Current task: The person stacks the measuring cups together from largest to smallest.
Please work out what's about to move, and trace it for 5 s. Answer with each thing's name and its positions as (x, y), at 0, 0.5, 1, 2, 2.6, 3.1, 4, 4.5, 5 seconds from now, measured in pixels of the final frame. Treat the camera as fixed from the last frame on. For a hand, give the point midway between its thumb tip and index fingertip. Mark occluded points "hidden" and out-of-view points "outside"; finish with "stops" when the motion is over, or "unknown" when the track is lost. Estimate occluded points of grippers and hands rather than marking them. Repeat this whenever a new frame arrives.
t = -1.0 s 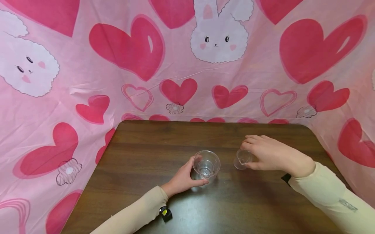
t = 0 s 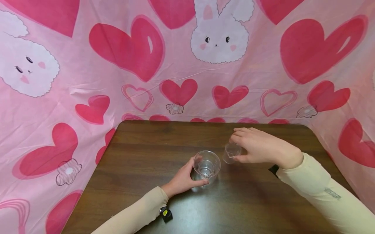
medium clear plastic measuring cup: (232, 153) (223, 150) (217, 153) (212, 159) (210, 161) (209, 162) (206, 165) stops
right hand: (234, 153) (223, 151) (218, 155) (213, 159) (212, 160) (211, 162) (206, 166) stops

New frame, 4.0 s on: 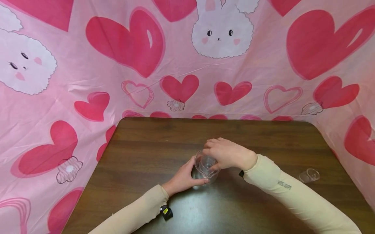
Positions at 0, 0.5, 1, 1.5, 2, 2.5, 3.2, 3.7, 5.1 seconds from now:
right hand: (207, 165) (208, 166) (208, 166) (208, 166) (207, 164) (212, 162) (219, 160) (227, 159) (244, 161)

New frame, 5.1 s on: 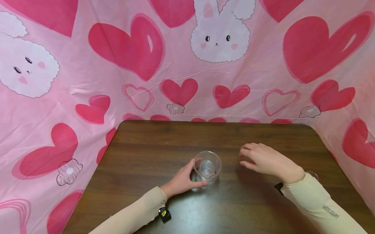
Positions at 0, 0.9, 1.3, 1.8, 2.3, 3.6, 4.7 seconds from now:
right hand: (242, 163) (251, 164) (254, 163) (259, 164) (264, 166) (279, 169) (298, 174)

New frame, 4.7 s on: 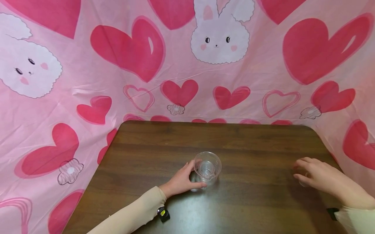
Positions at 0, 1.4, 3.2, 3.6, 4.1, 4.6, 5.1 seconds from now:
small clear plastic measuring cup: (305, 180) (308, 178) (302, 176) (295, 174) (288, 175) (281, 176) (274, 176)
right hand: (297, 176) (313, 180) (308, 179) (301, 177) (293, 178) (285, 179) (279, 179)

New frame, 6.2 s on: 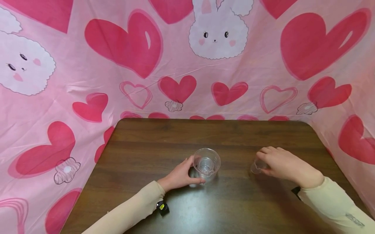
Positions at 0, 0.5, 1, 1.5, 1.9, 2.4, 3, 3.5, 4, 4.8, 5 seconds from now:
small clear plastic measuring cup: (259, 165) (254, 163) (250, 163) (247, 162) (247, 162) (244, 160) (241, 157) (237, 156) (235, 155) (229, 154) (225, 152)
right hand: (263, 169) (258, 167) (255, 166) (252, 165) (252, 165) (249, 163) (245, 160) (241, 158) (238, 156) (232, 155) (228, 155)

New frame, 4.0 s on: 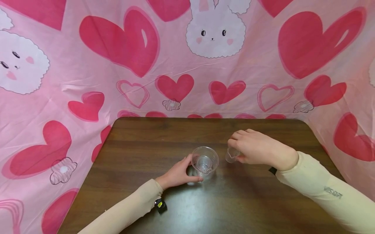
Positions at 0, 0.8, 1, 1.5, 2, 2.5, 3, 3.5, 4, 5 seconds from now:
small clear plastic measuring cup: (233, 153) (227, 152) (223, 151) (217, 151) (211, 154) (209, 154) (208, 155) (205, 158) (204, 159) (203, 162)
right hand: (236, 155) (229, 154) (226, 154) (219, 153) (214, 156) (212, 156) (211, 157) (209, 158) (207, 159) (204, 163)

